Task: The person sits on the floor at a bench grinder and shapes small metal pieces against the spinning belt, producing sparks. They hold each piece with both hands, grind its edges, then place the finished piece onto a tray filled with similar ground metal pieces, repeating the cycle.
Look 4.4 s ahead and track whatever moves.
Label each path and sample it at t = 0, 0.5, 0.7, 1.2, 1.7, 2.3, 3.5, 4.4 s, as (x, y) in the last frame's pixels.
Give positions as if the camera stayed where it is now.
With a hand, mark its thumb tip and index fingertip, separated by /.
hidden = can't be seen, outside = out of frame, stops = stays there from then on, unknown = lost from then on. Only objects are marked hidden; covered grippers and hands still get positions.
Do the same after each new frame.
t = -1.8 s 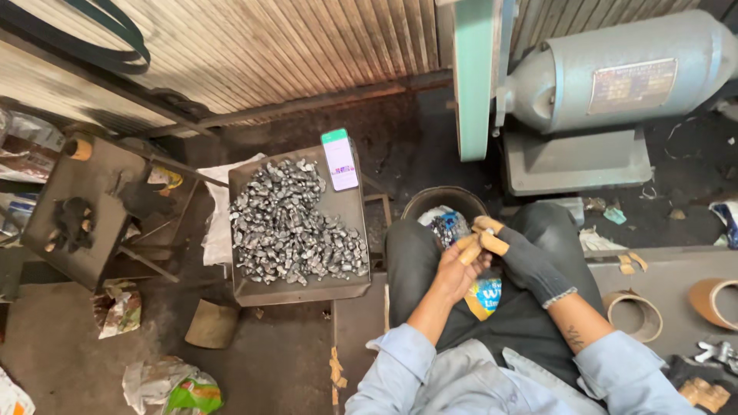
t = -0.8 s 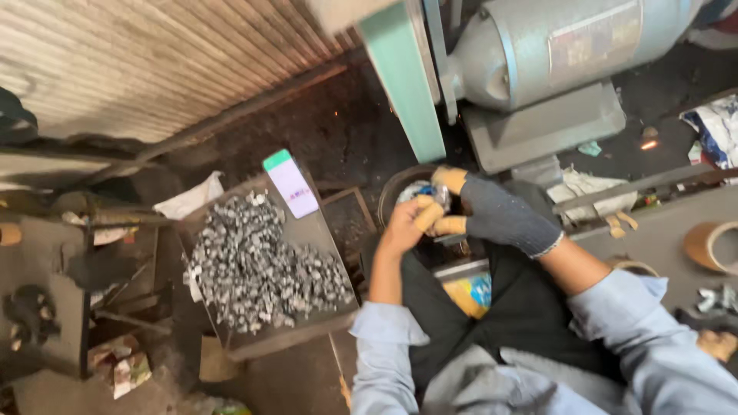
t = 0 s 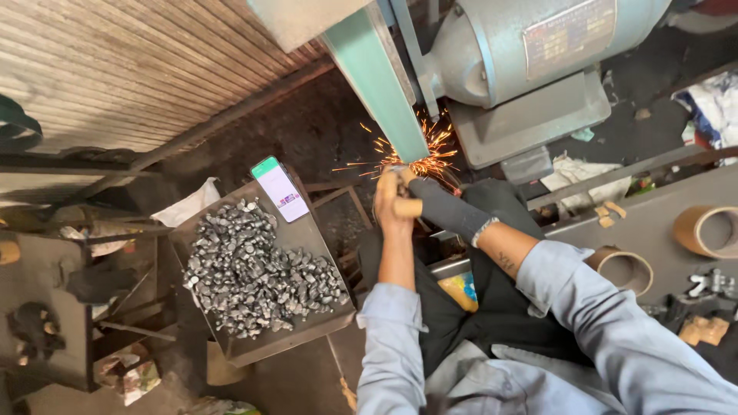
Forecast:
small shiny metal piece: (397, 169) (417, 160) (415, 164) (412, 184) (395, 170) hidden hidden hidden
left hand: (389, 171)/(389, 160) (429, 186)/(428, 177) (425, 180)/(427, 180) (413, 189)/(415, 176) (379, 162)/(382, 154) (401, 240)/(398, 222) (318, 247)/(310, 237) (282, 218)/(277, 194)
right hand: (398, 206)/(394, 179) (418, 176)/(416, 177) (407, 172)/(408, 185) (414, 178)/(409, 184) (389, 191)/(383, 181) (423, 248)/(423, 227) (415, 276)/(408, 260) (417, 276)/(406, 259)

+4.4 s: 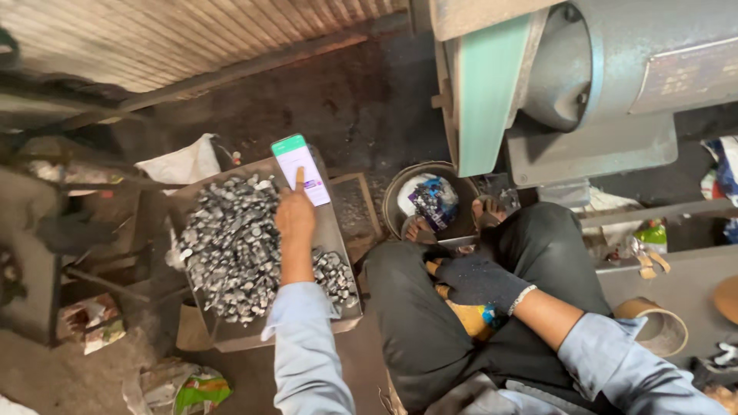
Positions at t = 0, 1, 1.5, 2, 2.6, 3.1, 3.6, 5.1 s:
small shiny metal piece: hidden (484, 231) (479, 242) (470, 248) (492, 236) (469, 177) (474, 218) (466, 171)
left hand: (299, 198)/(298, 171) (486, 239)/(476, 221) unknown
right hand: (439, 289)/(428, 267) (497, 226)/(487, 220) (467, 249)/(462, 243) (457, 260)/(459, 247) (490, 238)/(476, 229) (463, 206)/(457, 196) (479, 255)/(472, 221) (463, 180)/(461, 189)

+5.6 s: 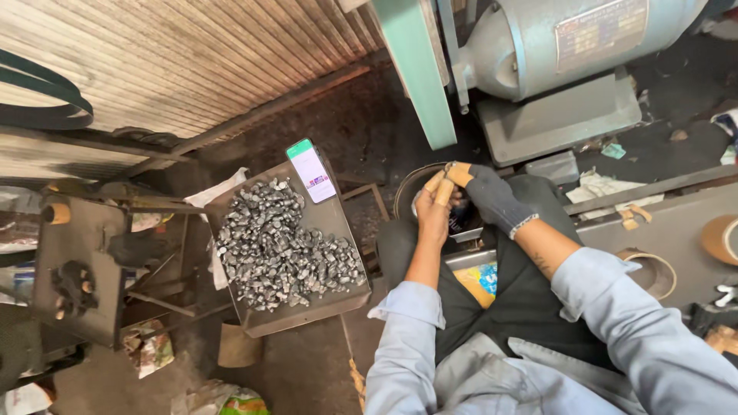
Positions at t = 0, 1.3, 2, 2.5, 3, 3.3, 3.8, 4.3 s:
small shiny metal piece: hidden hidden (459, 169) (457, 182) (458, 180) (428, 164) (453, 153) (454, 158)
left hand: (447, 174)/(447, 163) (350, 210)/(344, 202) (466, 188)/(471, 191) (455, 191)/(462, 188) (454, 188)/(445, 173) (418, 174)/(420, 169) (468, 179)/(468, 174) (457, 178)/(452, 168)
right hand: (449, 170)/(443, 177) (444, 238)/(440, 222) (457, 188)/(445, 185) (447, 196)/(444, 184) (460, 177)/(450, 180) (424, 192)/(419, 179) (455, 168)/(451, 174) (447, 170)/(454, 163)

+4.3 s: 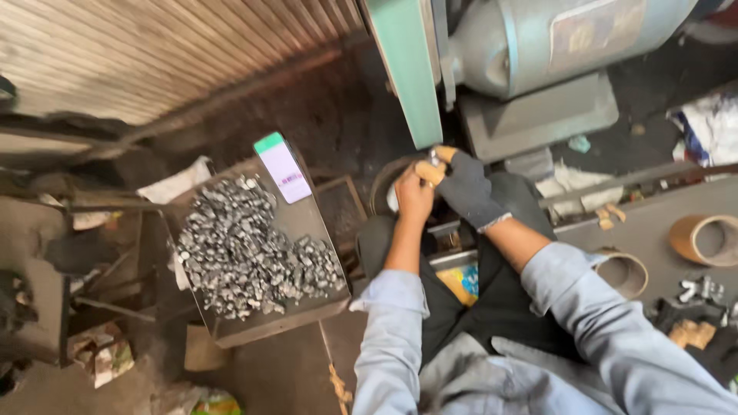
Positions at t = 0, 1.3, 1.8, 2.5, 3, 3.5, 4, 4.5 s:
small shiny metal piece: hidden hidden (445, 203) (425, 161) (438, 189) (391, 164) (427, 151) (439, 157)
left hand: (435, 174)/(430, 164) (306, 222)/(299, 215) (449, 213)/(453, 201) (422, 173)/(429, 165) (433, 196)/(421, 178) (403, 169)/(404, 162) (441, 172)/(442, 170) (438, 177)/(433, 165)
right hand: (428, 168)/(433, 160) (408, 234)/(407, 211) (454, 199)/(440, 199) (418, 180)/(411, 173) (441, 183)/(435, 183) (408, 207)/(402, 170) (430, 159)/(429, 164) (429, 167)/(437, 156)

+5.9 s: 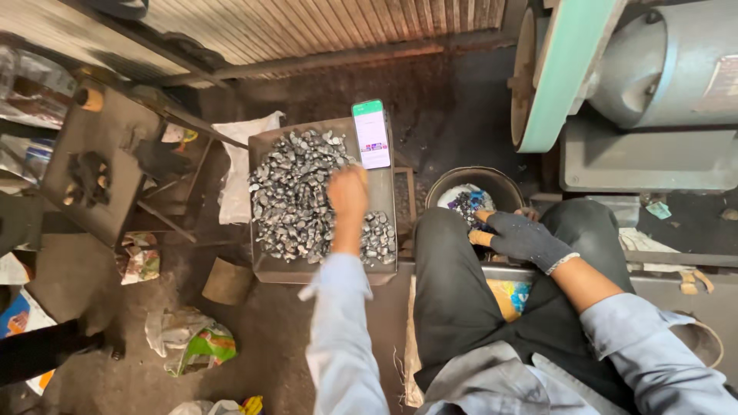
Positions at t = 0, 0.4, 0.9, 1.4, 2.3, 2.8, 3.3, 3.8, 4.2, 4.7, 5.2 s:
small shiny metal piece: hidden (512, 223) (511, 168) (519, 198) (514, 194) (525, 170) (516, 173) (492, 163) hidden hidden hidden
left hand: (365, 172)/(361, 173) (523, 233)/(532, 236) (502, 172)/(507, 166) (507, 210)/(504, 197) (522, 205)/(517, 196) (533, 180)/(533, 180) (511, 180)/(514, 171) (477, 160)/(473, 147) (351, 173)/(344, 150) (401, 199)/(396, 189) (360, 169)/(350, 155)
right hand: (475, 237)/(479, 219) (521, 221)/(504, 221) (496, 180)/(493, 177) (521, 208)/(532, 192) (520, 195)/(515, 192) (522, 168)/(518, 172) (521, 172)/(510, 172) (487, 196)/(481, 168) (472, 228)/(478, 206) (471, 234)/(473, 218) (478, 257)/(480, 241)

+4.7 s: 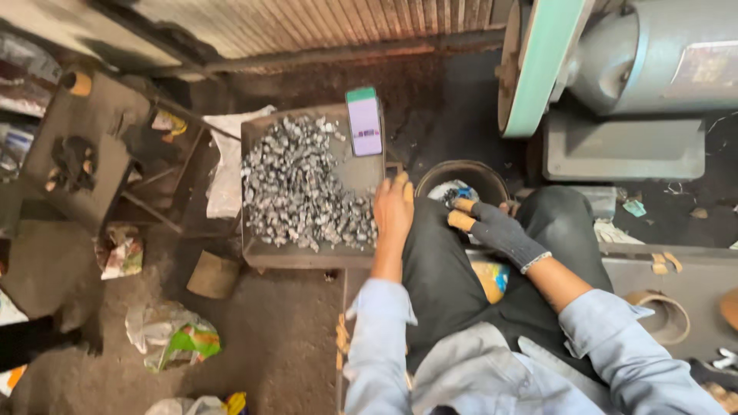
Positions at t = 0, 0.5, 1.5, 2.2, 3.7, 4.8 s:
small shiny metal piece: hidden (465, 233) (489, 216) (509, 203) (479, 160) (496, 172)
left hand: (391, 189)/(386, 179) (351, 160)/(341, 146) (393, 125)/(365, 105) (513, 213)/(518, 222) (478, 172)/(479, 169) (490, 173)/(493, 164)
right hand: (458, 222)/(461, 208) (464, 245)/(467, 231) (486, 224)/(483, 220) (517, 203)/(503, 199) (485, 184)/(478, 168) (503, 164)/(493, 171)

